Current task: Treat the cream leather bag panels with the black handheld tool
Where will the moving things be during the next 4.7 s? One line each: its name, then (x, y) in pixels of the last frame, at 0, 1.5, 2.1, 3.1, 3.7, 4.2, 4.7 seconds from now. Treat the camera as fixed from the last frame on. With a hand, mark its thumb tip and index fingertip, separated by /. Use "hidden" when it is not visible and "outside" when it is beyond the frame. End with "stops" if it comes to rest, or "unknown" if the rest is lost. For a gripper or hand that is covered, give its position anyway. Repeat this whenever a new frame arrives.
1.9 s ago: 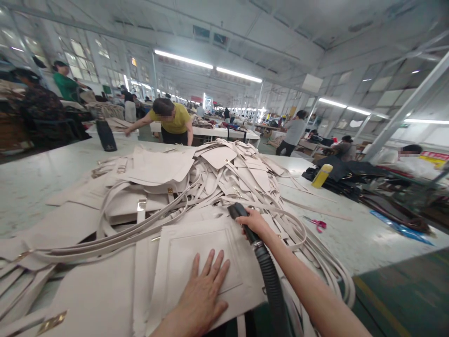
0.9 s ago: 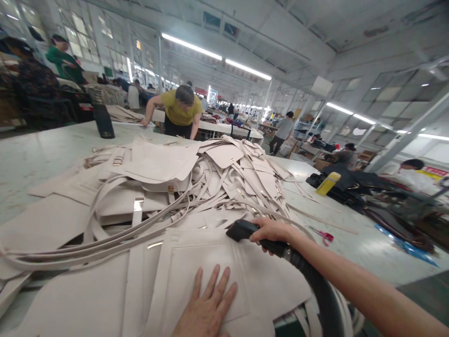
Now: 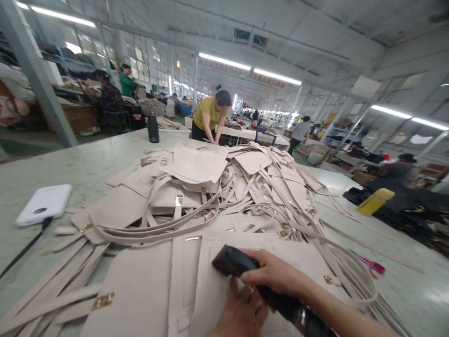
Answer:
black handheld trimmer with hose: (242, 268) (266, 320) outside hidden outside outside outside
cream leather bag panel with handles: (260, 281) (278, 281) (278, 292) (284, 290) (275, 280) (278, 278) (235, 298)
left hand: (263, 320)/(275, 297) (219, 268)/(226, 262) (215, 303)/(220, 288) (233, 292)/(237, 295) (233, 252)/(226, 240) (255, 231)/(247, 223) (197, 241)/(193, 224)
right hand: (249, 276)/(237, 265) outside/(259, 298) outside unknown

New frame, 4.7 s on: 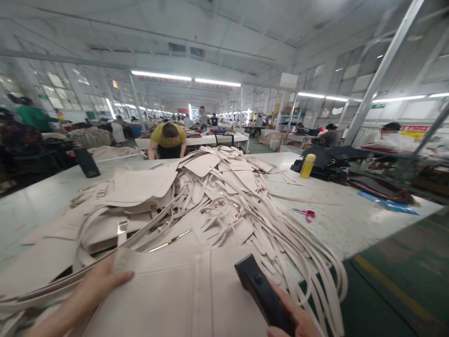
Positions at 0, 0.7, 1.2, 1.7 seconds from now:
black handheld trimmer with hose: (262, 293) (223, 266) (264, 253) (285, 286)
cream leather bag panel with handles: (186, 298) (183, 304) (141, 241) (175, 271)
left hand: (131, 263)/(131, 249) (201, 256)/(206, 259) (175, 162)/(179, 164) (200, 296)/(214, 277)
right hand: (271, 333)/(262, 283) (224, 285)/(223, 253) (258, 266)/(269, 239) (284, 312)/(295, 278)

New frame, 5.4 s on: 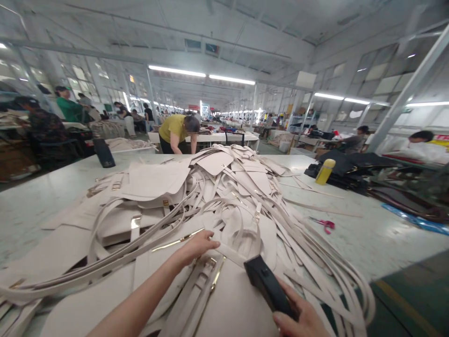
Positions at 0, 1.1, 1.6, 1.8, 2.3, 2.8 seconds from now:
black handheld trimmer with hose: (268, 286) (247, 259) (251, 273) (253, 279) (257, 297) (235, 266)
cream leather bag panel with handles: (228, 295) (237, 276) (182, 189) (149, 178) (141, 181) (141, 181)
left hand: (219, 244)/(215, 236) (229, 251)/(230, 242) (159, 151)/(154, 146) (135, 157)/(121, 145) (208, 280)/(211, 257) (209, 311)/(213, 271)
right hand: (276, 311)/(268, 277) (251, 277)/(247, 253) unknown

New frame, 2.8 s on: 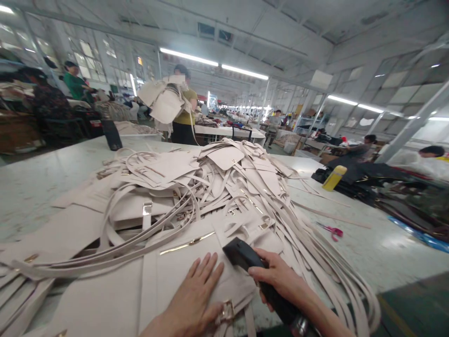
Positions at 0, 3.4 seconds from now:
black handheld trimmer with hose: (251, 264) (281, 290)
left hand: (221, 304)/(225, 265) (232, 264)/(237, 252)
right hand: (249, 269)/(242, 251) (289, 334)/(275, 273)

